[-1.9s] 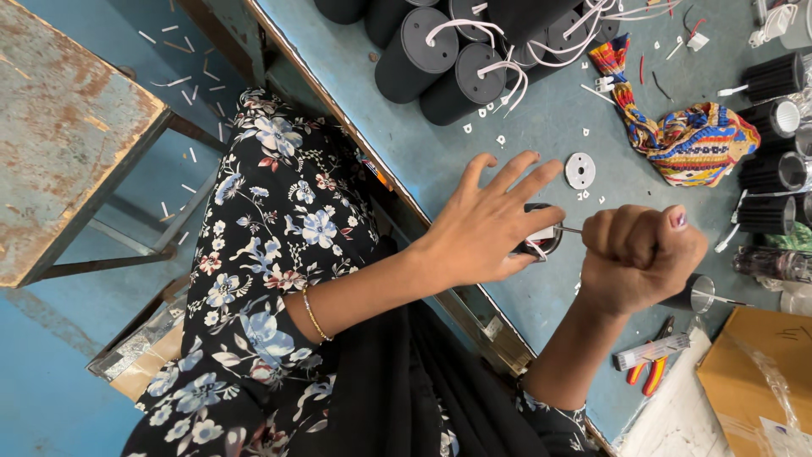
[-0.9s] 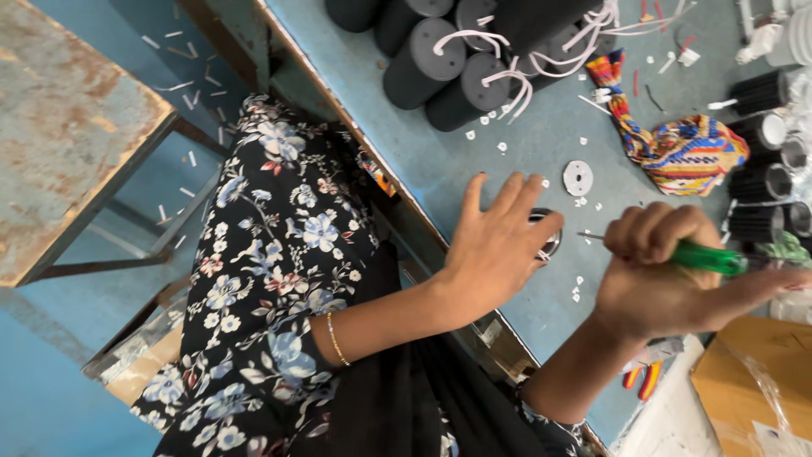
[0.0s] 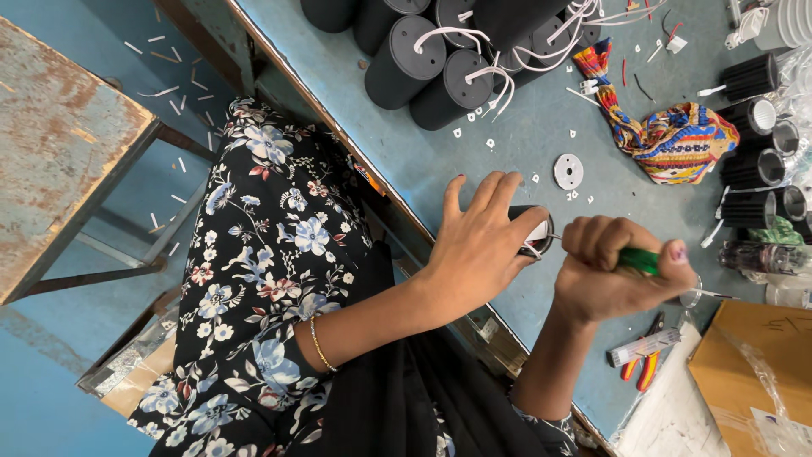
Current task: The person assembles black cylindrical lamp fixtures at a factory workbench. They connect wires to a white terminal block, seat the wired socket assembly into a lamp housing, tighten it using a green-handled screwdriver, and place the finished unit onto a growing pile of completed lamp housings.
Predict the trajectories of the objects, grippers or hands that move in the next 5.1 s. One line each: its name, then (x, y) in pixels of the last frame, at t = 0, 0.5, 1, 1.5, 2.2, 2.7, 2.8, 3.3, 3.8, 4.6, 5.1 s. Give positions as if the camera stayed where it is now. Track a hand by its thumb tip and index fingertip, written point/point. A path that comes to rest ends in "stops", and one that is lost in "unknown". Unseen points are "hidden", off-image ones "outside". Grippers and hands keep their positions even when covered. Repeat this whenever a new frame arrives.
green-handled screwdriver: (619, 254) (618, 245) (653, 289) (677, 289) (623, 256) (621, 250) (626, 249) (621, 239) (626, 234) (605, 232) (605, 232)
black cylindrical lamp housing with white wires: (529, 231) (525, 231) (523, 231) (521, 232) (521, 231) (519, 227) (518, 227) (517, 228) (515, 229) (482, 209) (482, 209)
round end cap with holes: (568, 171) (568, 171) (568, 171) (568, 171) (568, 171) (568, 171) (568, 171) (568, 171) (568, 171) (570, 173) (588, 185)
left hand: (528, 262)/(541, 212) (526, 261)/(537, 213) (523, 262)/(535, 218) (523, 261)/(536, 218) (524, 265)/(535, 220) (525, 260)/(533, 213) (522, 260)/(532, 213) (519, 261)/(530, 214) (517, 259)/(537, 197) (499, 249)/(506, 245) (519, 245)/(516, 246)
right hand: (693, 251)/(613, 275) (685, 234)/(624, 258) (701, 275)/(645, 293) (760, 292)/(691, 301) (714, 256)/(637, 273) (698, 246)/(633, 261) (710, 245)/(640, 263) (694, 231)/(631, 252) (719, 220)/(644, 245) (528, 183)/(558, 149) (574, 174)/(567, 156)

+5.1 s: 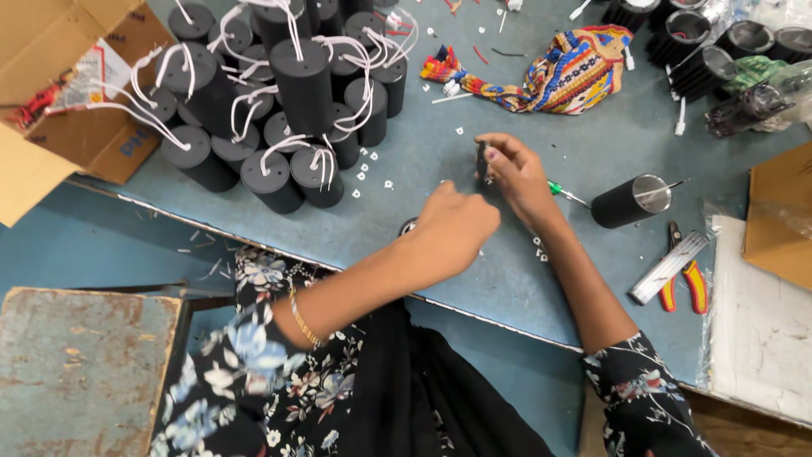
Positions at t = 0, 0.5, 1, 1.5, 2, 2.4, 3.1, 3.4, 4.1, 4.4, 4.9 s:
black cylindrical lamp housing with white wires: (411, 230) (440, 217) (440, 215) (440, 216) (444, 213) (420, 237) (443, 235) (448, 233) stops
round end cap with holes: (482, 164) (470, 178) (467, 185) (461, 188) (460, 187) (460, 200) (446, 229) (462, 228) (442, 235) stops
left hand: (476, 240)/(476, 242) (465, 205)/(457, 200) (460, 204)/(450, 204) (460, 202)/(449, 201) (462, 202)/(453, 193) (439, 235)/(433, 226) (462, 265)/(445, 198) (462, 258)/(443, 206) stops
right hand: (487, 154)/(477, 143) (497, 161)/(472, 166) (490, 164)/(483, 186) (486, 169)/(458, 176) (483, 177)/(463, 183) (483, 206)/(466, 168) (457, 257)/(442, 207) (466, 258)/(436, 189) (455, 268)/(424, 219) (451, 259)/(434, 209) (445, 255)/(424, 212)

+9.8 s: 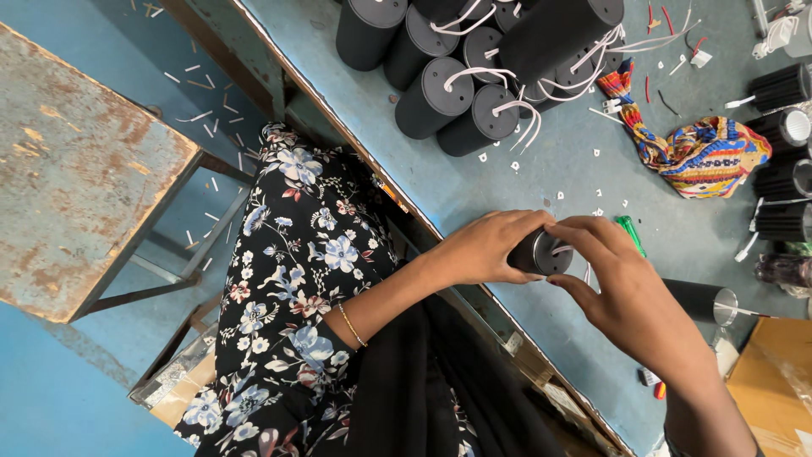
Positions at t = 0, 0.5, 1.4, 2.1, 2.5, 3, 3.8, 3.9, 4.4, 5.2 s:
round end cap with holes: (553, 251) (554, 252) (553, 250) (551, 247) (554, 249) (552, 252) (552, 250) (551, 249) (549, 250) (540, 241)
left hand: (540, 280)/(552, 224) (543, 281)/(551, 226) (541, 280)/(553, 219) (541, 281)/(552, 220) (541, 279)/(552, 227) (540, 280)/(551, 224) (541, 280)/(551, 225) (539, 279)/(552, 226) (532, 279)/(544, 216) (551, 273)/(573, 223)
right hand: (550, 283)/(546, 224) (550, 276)/(548, 226) (554, 280)/(547, 227) (546, 271)/(555, 224) (553, 275)/(555, 228) (558, 281)/(550, 228) (548, 279)/(544, 228) (541, 270)/(552, 223) (547, 280)/(543, 224) (565, 230)/(533, 211)

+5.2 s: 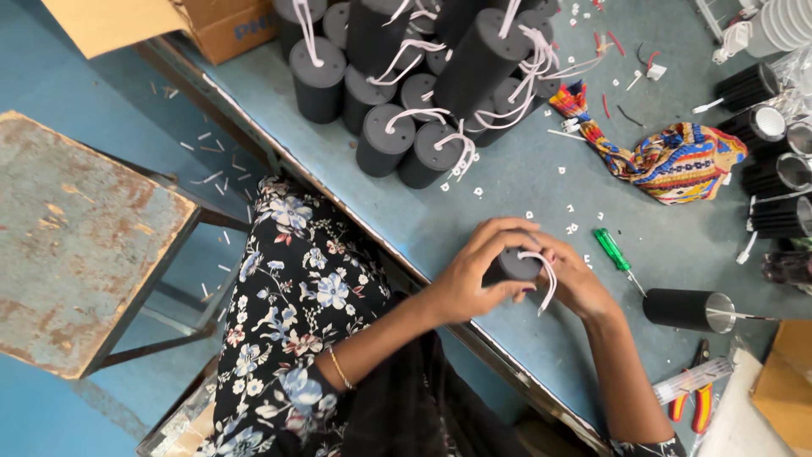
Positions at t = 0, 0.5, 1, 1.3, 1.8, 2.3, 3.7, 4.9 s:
black cylindrical lamp housing with white wires: (510, 267) (523, 219) (520, 219) (518, 219) (517, 220) (515, 230) (491, 228) (496, 225)
round end cap with holes: (520, 261) (531, 211) (529, 212) (527, 213) (526, 215) (524, 227) (496, 223) (503, 217)
left hand: (527, 292)/(537, 240) (526, 196)/(543, 189) (536, 184)/(545, 199) (529, 190)/(538, 201) (518, 186)/(542, 194) (539, 199)/(532, 207) (494, 206)/(507, 205) (485, 197)/(497, 195)
right hand: (547, 249)/(518, 233) (561, 211)/(528, 209) (539, 233)/(527, 192) (552, 219)/(526, 198) (565, 213)/(528, 206) (539, 220)/(530, 209) (518, 223)/(500, 218) (539, 221)/(516, 220)

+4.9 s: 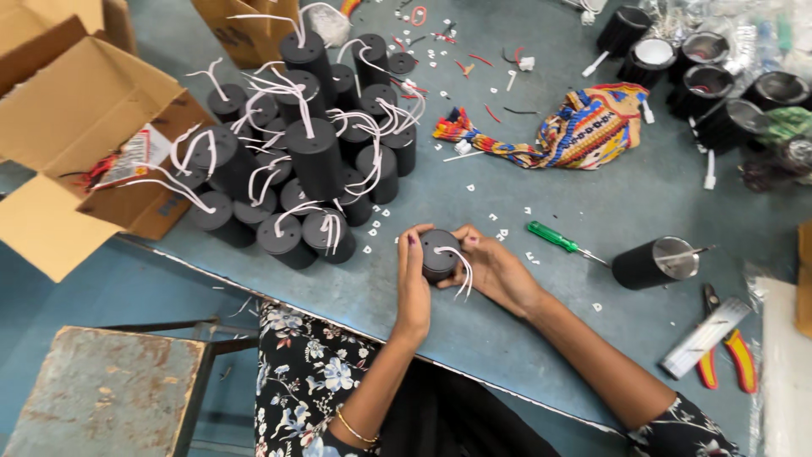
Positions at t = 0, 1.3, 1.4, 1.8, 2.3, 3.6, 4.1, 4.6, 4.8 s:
black cylindrical lamp housing with white wires: (436, 258) (440, 256) (442, 257) (442, 251) (424, 228) (473, 85) stops
round end cap with holes: (438, 249) (441, 249) (443, 250) (443, 243) (424, 218) hidden hidden hidden hidden
black cylindrical lamp housing with open silver end: (653, 263) (653, 263) (653, 263) (653, 263) (653, 263) (653, 263) (658, 261) (435, 286) (382, 308)
left hand: (411, 239)/(429, 230) (425, 234)/(440, 233) (432, 232)/(443, 234) (431, 223)/(439, 217) (448, 237)/(414, 196) (599, 208)/(598, 124) (654, 291)/(683, 247) (463, 309)/(449, 237) (409, 317)/(389, 265)
right hand: (467, 239)/(451, 246) (460, 250)/(449, 246) (452, 258)/(449, 246) (455, 252)/(453, 239) (481, 234)/(468, 226) (428, 264)/(427, 261) (431, 271)/(431, 265) (439, 272)/(438, 255) (440, 266)/(438, 264)

